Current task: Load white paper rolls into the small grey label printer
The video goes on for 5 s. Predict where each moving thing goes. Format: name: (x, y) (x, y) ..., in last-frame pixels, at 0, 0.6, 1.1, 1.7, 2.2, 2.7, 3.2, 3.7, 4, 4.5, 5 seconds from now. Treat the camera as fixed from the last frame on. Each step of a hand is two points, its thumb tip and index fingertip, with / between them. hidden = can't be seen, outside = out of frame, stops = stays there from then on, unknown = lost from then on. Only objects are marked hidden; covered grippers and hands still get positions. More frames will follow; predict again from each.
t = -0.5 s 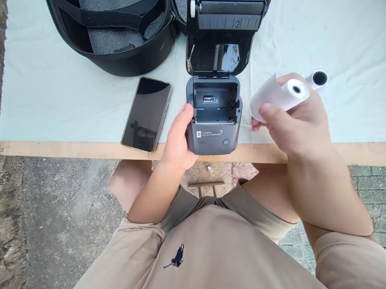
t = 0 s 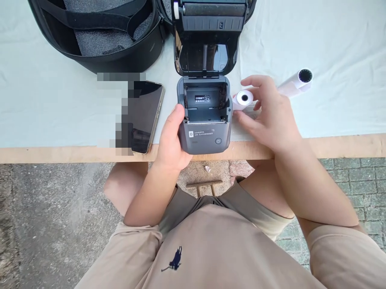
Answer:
small grey label printer: (204, 111) (205, 110) (205, 111) (204, 115) (201, 113) (207, 113) (202, 113) (205, 119) (209, 119) stops
thin white paper roll with black core: (296, 83) (294, 84) (307, 76) (215, 104) (203, 117) (209, 121) (208, 136) stops
left hand: (177, 101)/(202, 101) (173, 100)/(203, 104) (174, 102)/(203, 98) (202, 117)/(201, 102) (187, 112)/(193, 104) (210, 134)/(196, 100) (210, 135)/(189, 89) (198, 119)/(200, 101) (174, 101)/(205, 100) (178, 104)/(203, 103) (181, 103)/(208, 103)
right hand: (236, 115)/(236, 89) (276, 98)/(290, 68) (315, 72)/(305, 46) (220, 103)/(203, 91) (219, 127)/(207, 127) unknown

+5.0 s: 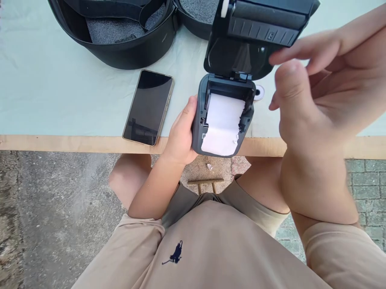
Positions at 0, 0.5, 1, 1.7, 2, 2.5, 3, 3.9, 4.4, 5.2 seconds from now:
small grey label printer: (223, 111) (223, 112) (221, 108) (214, 102) (212, 104) (210, 104) (217, 109) (217, 107) (215, 106) (221, 109)
thick white paper roll with small core: (259, 93) (259, 93) (259, 93) (259, 93) (249, 97) (258, 87) (246, 95) (223, 111) (219, 113) (243, 126)
thin white paper roll with black core: (223, 120) (228, 117) (341, 67) (299, 86) stops
left hand: (193, 94)/(220, 95) (205, 97)/(222, 93) (195, 94)/(217, 95) (182, 90)/(214, 87) (180, 91)/(211, 91) (180, 91)/(211, 97) (214, 106)/(216, 95) (208, 107)/(210, 94) (214, 120)/(206, 93) (222, 134)/(192, 76)
right hand: (271, 92)/(272, 78) (236, 113)/(228, 100) (341, 65)/(320, 58) (285, 103)/(324, 47) (237, 104)/(235, 78) (250, 94)/(251, 66) unknown

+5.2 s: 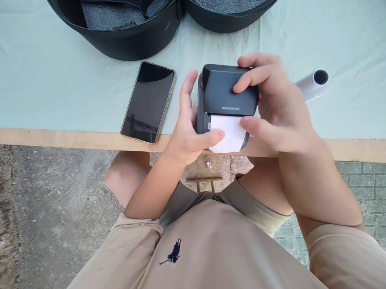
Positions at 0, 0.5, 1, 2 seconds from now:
small grey label printer: (227, 106) (225, 107) (252, 95) (248, 98)
smartphone: (148, 102) (148, 102) (152, 93) (166, 116)
left hand: (229, 133)/(196, 69) (216, 110)/(217, 87) (172, 115)/(129, 66) (161, 138)/(136, 81)
right hand: (238, 118)/(235, 93) (231, 119)/(238, 65) (251, 100)/(272, 49) (249, 98)/(264, 57)

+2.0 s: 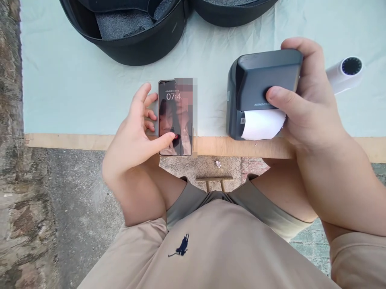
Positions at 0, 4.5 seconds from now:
small grey label printer: (263, 95) (255, 96)
left hand: (171, 139)/(146, 84) (172, 228)/(171, 234)
right hand: (264, 95)/(282, 47) (296, 203)/(314, 191)

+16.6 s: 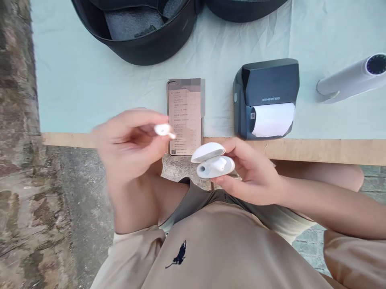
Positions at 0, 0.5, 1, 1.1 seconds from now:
white earbud charging case: (213, 161) (214, 157) (212, 154) (214, 153)
white earbud: (164, 130) (184, 146) (183, 165) (194, 163)
left hand: (167, 138)/(159, 120) (214, 148)/(207, 126) (219, 161)/(219, 138) (205, 163)/(213, 150)
right hand: (216, 180)/(218, 166) (214, 174)/(216, 160) stops

